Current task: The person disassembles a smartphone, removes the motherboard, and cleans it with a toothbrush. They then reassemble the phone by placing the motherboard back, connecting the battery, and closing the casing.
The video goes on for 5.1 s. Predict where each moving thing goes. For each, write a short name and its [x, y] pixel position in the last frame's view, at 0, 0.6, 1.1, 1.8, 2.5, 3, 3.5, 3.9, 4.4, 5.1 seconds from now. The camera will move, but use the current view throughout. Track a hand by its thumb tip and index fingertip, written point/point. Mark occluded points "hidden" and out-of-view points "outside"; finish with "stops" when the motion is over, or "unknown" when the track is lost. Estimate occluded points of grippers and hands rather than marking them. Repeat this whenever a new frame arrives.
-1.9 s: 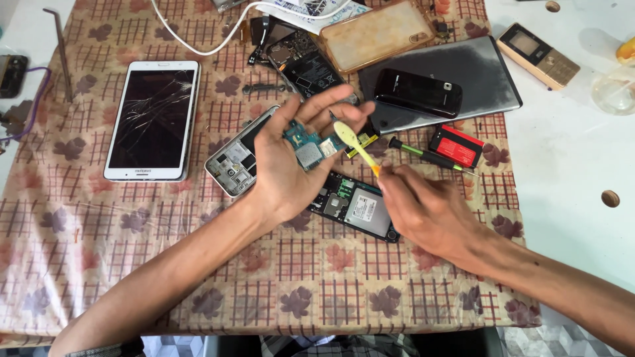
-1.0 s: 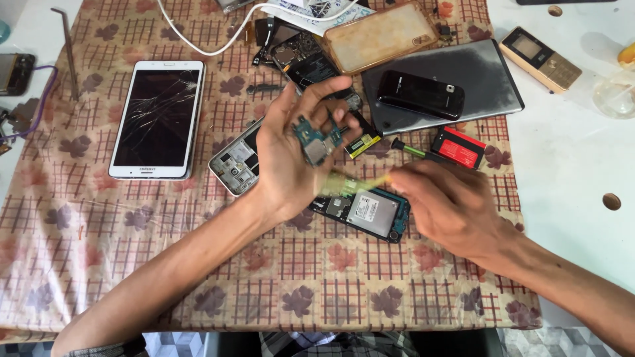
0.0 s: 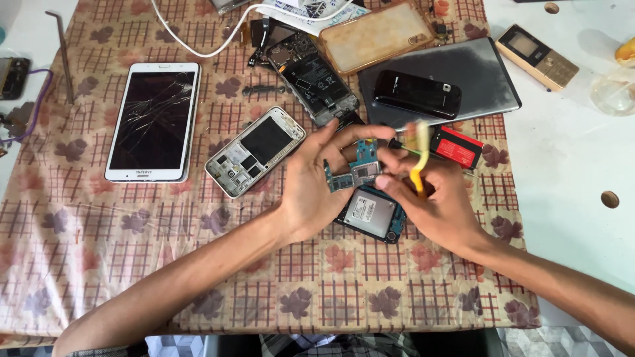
yellow toothbrush: [417, 174] [386, 179] [393, 170] [392, 164] [384, 169] [381, 180] [406, 151] [400, 162] [395, 166] [390, 174]
blue motherboard with metal shields: [355, 170] [341, 154] [344, 156] [343, 157] [355, 156] [344, 157] [349, 167] [342, 159] [340, 150] [348, 157]
left hand: [332, 118]/[395, 131] [305, 104]/[367, 127] [315, 110]/[365, 130] [319, 108]/[368, 133] [320, 114]/[386, 136] [322, 114]/[366, 132] [346, 133]/[380, 146] [341, 128]/[371, 140] [330, 115]/[363, 126] [344, 120]/[375, 137]
right hand: [383, 181]/[385, 178] [393, 181]/[396, 181] [407, 171]/[417, 175] [405, 163]/[414, 171] [398, 169]/[398, 162] [392, 181]/[404, 180] [419, 156]/[431, 166] [425, 159]/[425, 169] [409, 164]/[425, 172] [418, 172]/[419, 173]

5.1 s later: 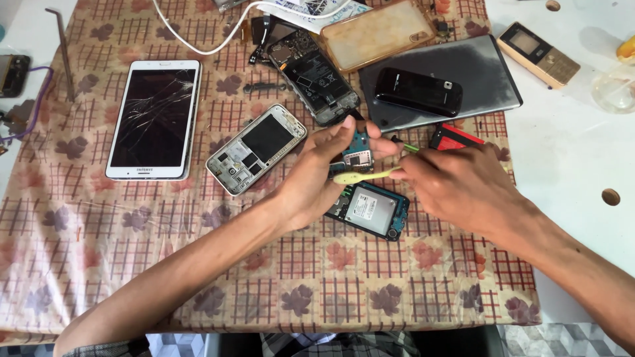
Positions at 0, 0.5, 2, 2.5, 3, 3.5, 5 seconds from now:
yellow toothbrush: [393, 174] [409, 146] [393, 159] [387, 219] [452, 219] [447, 162] [377, 194]
blue motherboard with metal shields: [351, 156] [352, 157] [353, 151] [365, 163] [378, 171] [366, 169] [354, 169]
left hand: [348, 118]/[379, 136] [327, 108]/[380, 134] [328, 107]/[383, 126] [335, 109]/[375, 138] [330, 114]/[390, 148] [323, 122]/[395, 142] [325, 105]/[384, 157]
right hand: [421, 171]/[421, 173] [428, 145]/[426, 148] [402, 161]/[419, 164] [375, 209]/[377, 185] [402, 182]/[403, 174] [391, 178]/[385, 184] [396, 187]/[395, 190]

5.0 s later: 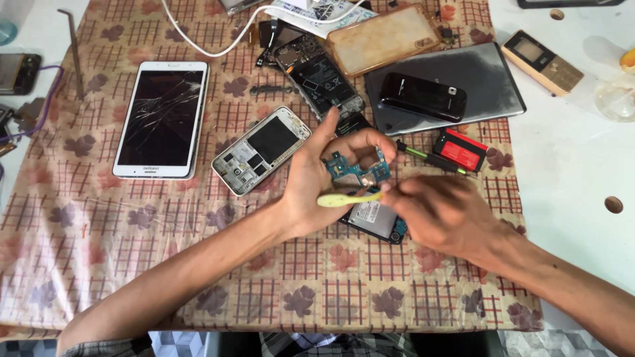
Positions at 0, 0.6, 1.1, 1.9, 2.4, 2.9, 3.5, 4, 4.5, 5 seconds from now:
yellow toothbrush: [379, 195] [389, 177] [389, 177] [395, 166] [401, 165] [408, 148] [428, 168] [429, 174] [440, 178] [440, 178]
blue motherboard with metal shields: [357, 170] [336, 161] [337, 158] [351, 161] [343, 158] [339, 154] [315, 132] [337, 174] [350, 185] [374, 183]
left hand: [329, 106]/[387, 158] [308, 98]/[353, 140] [310, 100]/[354, 138] [339, 111]/[391, 149] [329, 109]/[379, 147] [321, 102]/[374, 133] [306, 102]/[338, 102] [349, 150]/[371, 135] [329, 179]/[357, 141] [372, 194]/[400, 136]
right hand: [399, 188]/[397, 191] [403, 176]/[413, 181] [402, 170]/[410, 180] [422, 169]/[416, 170] [429, 165]/[419, 168] [417, 163]/[425, 159] [458, 173]/[443, 170] [397, 190]/[393, 163] [365, 221]/[370, 193] [381, 195]/[384, 197]

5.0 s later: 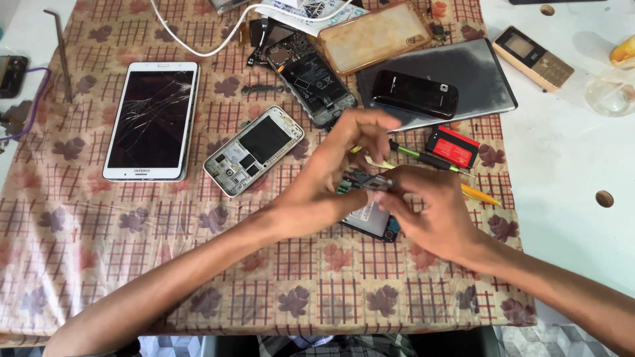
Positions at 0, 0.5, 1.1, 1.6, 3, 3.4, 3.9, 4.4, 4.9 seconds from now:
blue motherboard with metal shields: [369, 181] [360, 190] [337, 188] [332, 192] [330, 199] stops
left hand: [367, 193]/[394, 134] [346, 180]/[385, 157] [320, 225]/[357, 174] [339, 200]/[345, 186] [316, 217]/[340, 178] [314, 215]/[340, 175] [314, 215]/[343, 172] [316, 217]/[343, 176] [318, 224]/[338, 192]
right hand: [377, 193]/[380, 195] [378, 196]/[374, 182] [378, 206]/[381, 188] [376, 203]/[378, 189] [380, 209]/[375, 190] [381, 209]/[375, 189] [387, 207]/[374, 189] [389, 204]/[374, 188] [396, 201]/[376, 189]

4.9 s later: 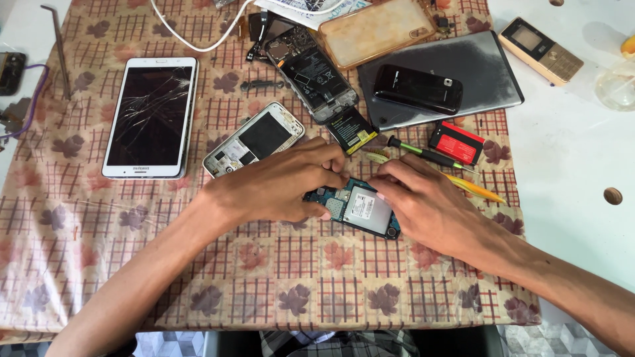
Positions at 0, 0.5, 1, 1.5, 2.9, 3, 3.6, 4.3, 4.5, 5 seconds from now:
yellow toothbrush: [436, 173] [436, 173] [436, 173] [436, 173] [436, 173] [436, 173] [436, 173] [436, 173] [429, 172] [422, 170]
black phone chassis with silver plate: [354, 205] [354, 205] [354, 205] [354, 204] [354, 201] [353, 199] [352, 193] stops
left hand: [319, 222]/[339, 189] [326, 220]/[347, 182] [324, 220]/[347, 192] [333, 229]/[364, 178] [338, 222]/[355, 173] [334, 218]/[352, 175] [339, 222]/[349, 172] [339, 225]/[366, 143] [340, 226]/[367, 144] [337, 226]/[362, 162]
right hand: [398, 198]/[378, 186] [396, 201]/[380, 186] [400, 199]/[381, 185] [393, 201]/[389, 187] [400, 223]/[402, 202] [403, 223]/[400, 205] [432, 207]/[403, 200] [404, 184]/[391, 171] [392, 179]/[386, 173] [411, 172]/[408, 171]

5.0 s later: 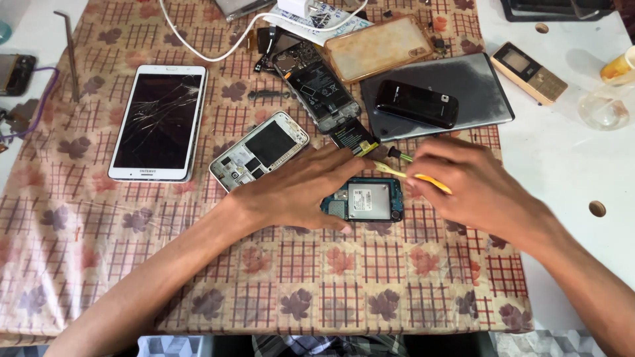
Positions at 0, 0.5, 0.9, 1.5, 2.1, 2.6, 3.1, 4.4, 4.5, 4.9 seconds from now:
yellow toothbrush: [427, 179] [425, 179] [424, 179] [422, 179] [432, 182] [422, 182] [423, 173] [420, 197] [410, 205] [420, 196]
narrow L-shaped blue circuit board: [396, 188] [396, 188] [396, 188] [371, 177] [364, 154] [357, 133] [333, 174] [366, 189] [375, 191] [367, 182]
left hand: [340, 234]/[364, 172] [339, 228]/[367, 174] [340, 225]/[368, 171] [338, 227]/[368, 168] [372, 174]/[374, 148] [335, 125]/[348, 122] [321, 114]/[336, 146] [362, 147]/[396, 160] [369, 153]/[403, 170] [352, 137]/[389, 153]
right hand: [412, 183]/[409, 181] [410, 218]/[404, 205] [427, 197]/[408, 198] [407, 196]/[392, 184] [415, 161]/[418, 152] [397, 181]/[398, 170] [408, 174]/[408, 169] [411, 197]/[391, 202] [393, 201]/[378, 208] [399, 202]/[390, 205]

